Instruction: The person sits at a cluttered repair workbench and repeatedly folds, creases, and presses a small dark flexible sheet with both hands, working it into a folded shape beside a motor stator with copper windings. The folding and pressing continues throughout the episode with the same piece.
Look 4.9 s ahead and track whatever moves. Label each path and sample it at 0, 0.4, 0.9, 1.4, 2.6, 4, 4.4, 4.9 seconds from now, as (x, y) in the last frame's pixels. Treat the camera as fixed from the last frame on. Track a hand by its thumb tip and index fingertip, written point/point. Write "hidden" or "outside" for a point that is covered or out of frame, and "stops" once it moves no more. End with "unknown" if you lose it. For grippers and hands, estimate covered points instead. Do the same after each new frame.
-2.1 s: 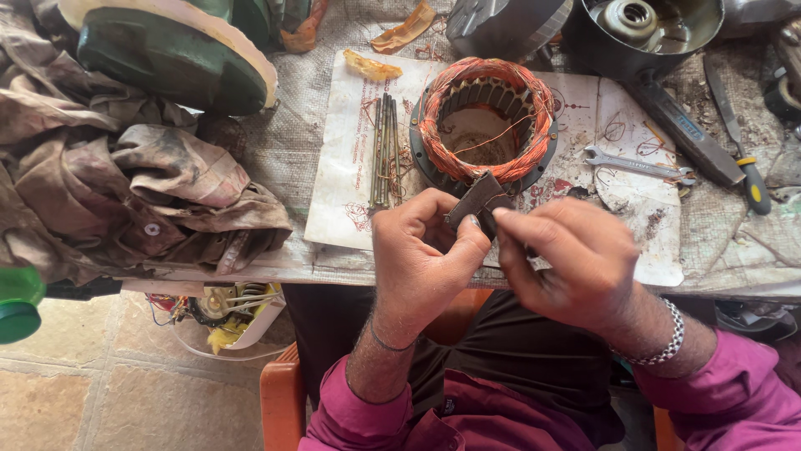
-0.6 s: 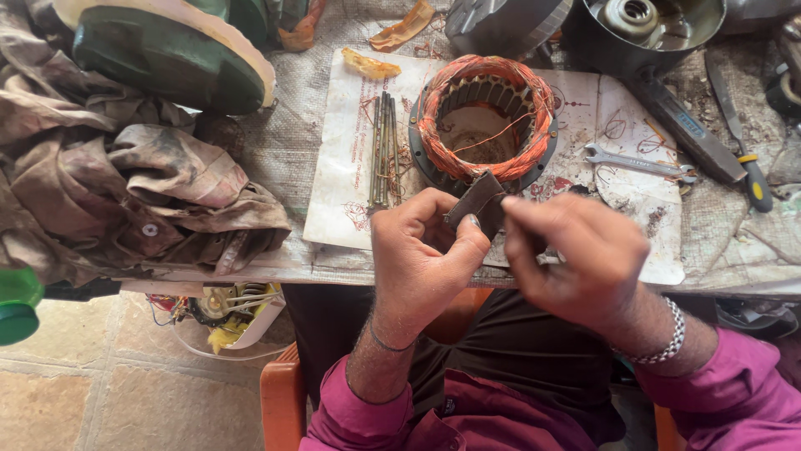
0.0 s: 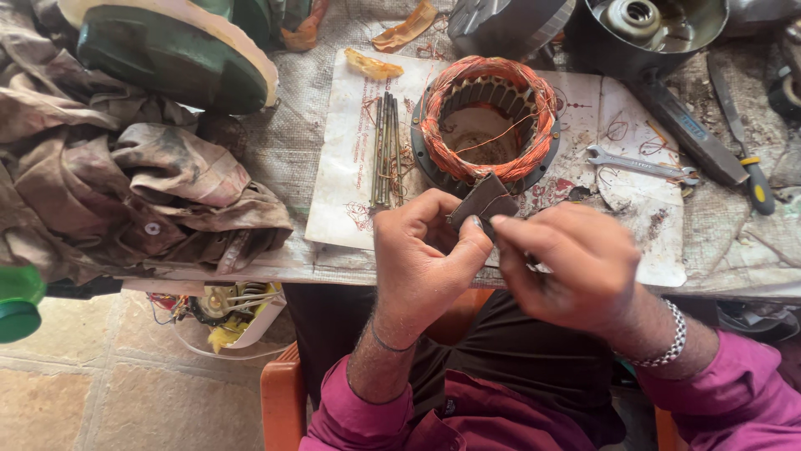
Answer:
thin metal scraping blade: (489, 229) hidden hidden hidden (501, 207) (496, 221) (504, 212) (514, 202)
right hand: (506, 225)/(506, 211) (516, 224)/(511, 207) (509, 225)/(510, 211) (514, 230)/(507, 213) (518, 221)/(517, 206) (511, 230)/(508, 215) (513, 223)/(510, 209) (521, 219)/(523, 202)

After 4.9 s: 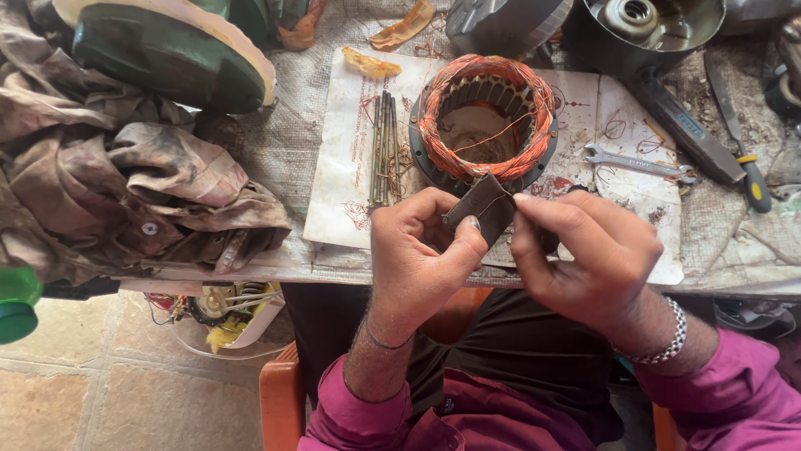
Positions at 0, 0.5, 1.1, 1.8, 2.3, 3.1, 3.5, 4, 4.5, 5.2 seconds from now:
small dark rectangular sheet: (481, 207) (481, 208) (480, 207) (461, 193) (460, 183) (458, 214) (465, 207) (474, 207) stops
thin metal scraping blade: (511, 200) (525, 205) (531, 201) (538, 197) (546, 224) (559, 269) (562, 258) (551, 264) (542, 268) (554, 266)
left hand: (478, 221)/(474, 227) (474, 221)/(471, 226) (478, 222)/(466, 231) (467, 198)/(456, 203) (479, 197)/(479, 172) (477, 208)/(473, 209) (466, 220)/(466, 179) (461, 213)/(466, 152) (471, 219)/(472, 188) (465, 213)/(464, 188)
right hand: (518, 218)/(519, 201) (536, 207)/(549, 195) (522, 205)/(519, 185) (540, 188)/(536, 182) (539, 196)/(525, 181) (517, 209)/(513, 193) (529, 198)/(520, 193) (545, 208)/(513, 197) (540, 225)/(505, 194) (525, 210)/(513, 193)

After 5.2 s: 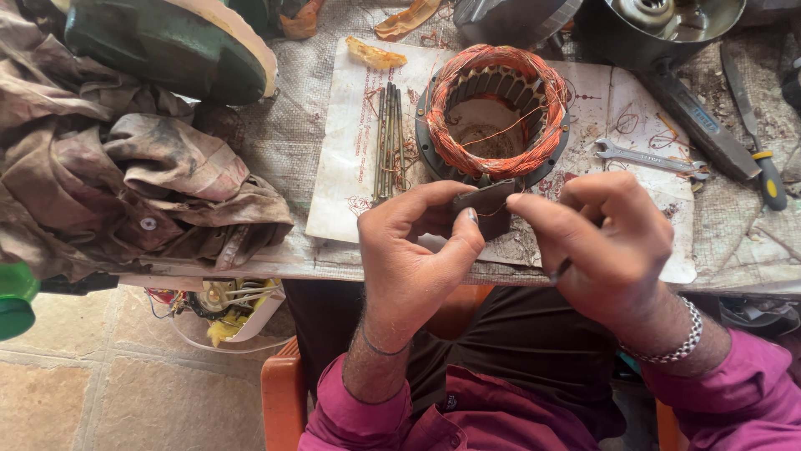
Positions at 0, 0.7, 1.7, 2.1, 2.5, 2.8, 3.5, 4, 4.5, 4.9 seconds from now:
small dark rectangular sheet: (486, 208) (509, 214) (499, 224) (498, 222) (495, 223) (490, 220) (493, 215) (495, 206) stops
thin metal scraping blade: (561, 268) hidden (599, 241) (590, 239) (593, 239) (599, 236) (581, 236) (591, 212) (594, 223) (574, 235)
thin copper lead wire: (493, 212) (509, 218) (507, 222) (508, 218) (506, 218) (504, 211) (508, 206) (509, 202) stops
left hand: (473, 214)/(472, 190) (493, 225)/(494, 208) (486, 235)/(484, 237) (487, 234)/(482, 235) (482, 232)/(479, 236) (478, 227)/(476, 233) (481, 224)/(479, 228) (484, 216)/(480, 220) stops
right hand: (532, 212)/(521, 196) (535, 209)/(530, 200) (525, 200)/(529, 181) (531, 194)/(524, 174) (532, 193)/(526, 177) (534, 190)/(551, 170) (529, 185)/(544, 169) (550, 187)/(531, 169) (526, 183)/(537, 163) (525, 176)/(530, 162)

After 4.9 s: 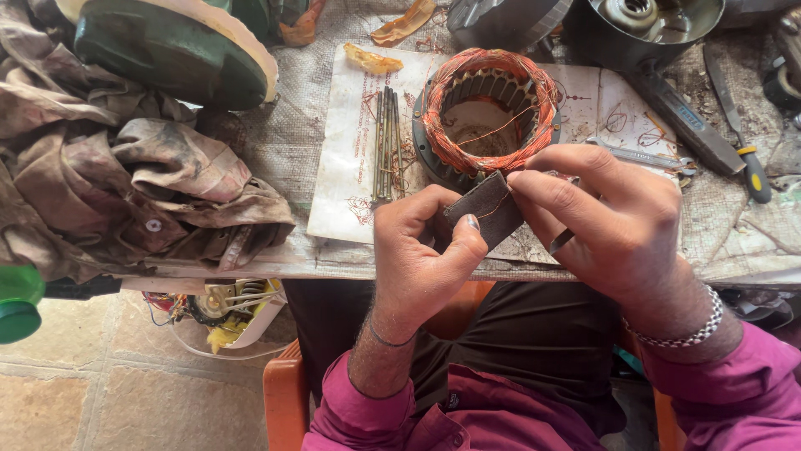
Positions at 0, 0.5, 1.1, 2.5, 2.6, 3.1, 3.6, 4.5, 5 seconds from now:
right hand: (514, 186)/(517, 172) (535, 198)/(519, 180) (533, 194)/(519, 176) (522, 199)/(523, 180) (520, 197)/(520, 177) (545, 189)/(517, 174) (542, 204)/(520, 179) (521, 193)/(533, 171) (530, 197)/(521, 177)

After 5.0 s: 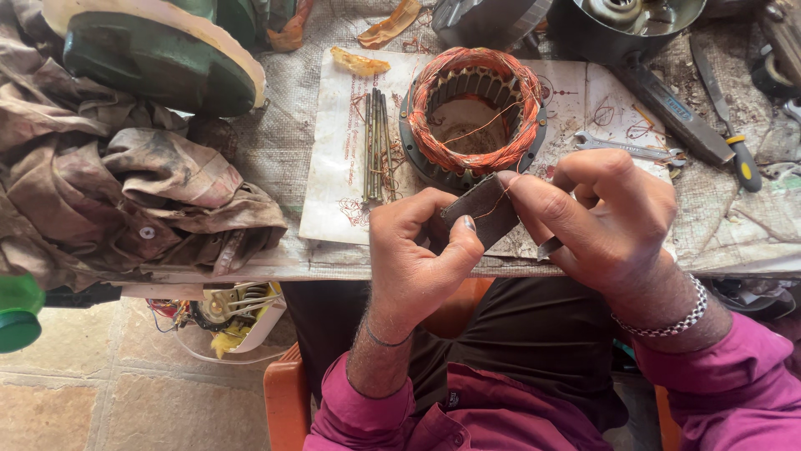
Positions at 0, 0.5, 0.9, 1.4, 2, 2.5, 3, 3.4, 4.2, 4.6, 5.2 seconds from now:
small dark rectangular sheet: (479, 213) (474, 208) (473, 207) (473, 211) (470, 207) (475, 211) (468, 207) (473, 216) (469, 195) stops
thin metal scraping blade: (549, 247) (547, 246) (546, 244) (546, 242) (552, 236) (565, 205) hidden hidden (501, 186) (521, 194) (525, 189)
thin copper lead wire: (496, 204) (491, 200) (490, 199) (492, 201) (489, 199) (493, 204) (489, 195) (488, 209) (485, 198) (490, 199) (518, 183)
left hand: (467, 221)/(466, 222) (463, 217)/(462, 219) (461, 216)/(457, 218) (462, 220)/(461, 222) (459, 216)/(458, 216) (464, 220)/(463, 222) (458, 216)/(457, 220) (460, 224)/(459, 227) (462, 206)/(458, 205) stops
right hand: (522, 195)/(511, 176) (543, 210)/(507, 176) (533, 190)/(511, 174) (520, 198)/(507, 178) (545, 199)/(516, 176) (533, 192)/(515, 180) (564, 170)/(592, 122) (533, 216)/(513, 194) (519, 207)/(515, 160) (529, 202)/(532, 189) (532, 196)/(530, 182)

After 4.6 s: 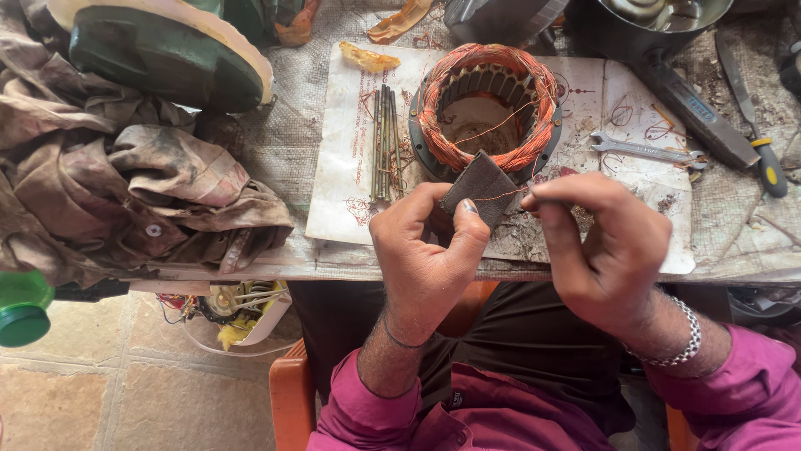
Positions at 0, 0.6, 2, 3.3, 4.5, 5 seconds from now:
thin metal scraping blade: (536, 190) (540, 186) (516, 206) hidden hidden (506, 203)
thin copper lead wire: (503, 195) (533, 180) (505, 193) hidden hidden hidden
left hand: (471, 203)/(468, 200) (478, 202)/(472, 199) (476, 201)/(474, 196) (481, 203)/(476, 204) (479, 200)/(475, 203) (482, 211)/(483, 207)
right hand: (544, 199)/(547, 186) (547, 193)/(545, 179) (514, 208)/(522, 191) (520, 215)/(517, 197) (519, 216)/(514, 197) (519, 216)/(520, 199)

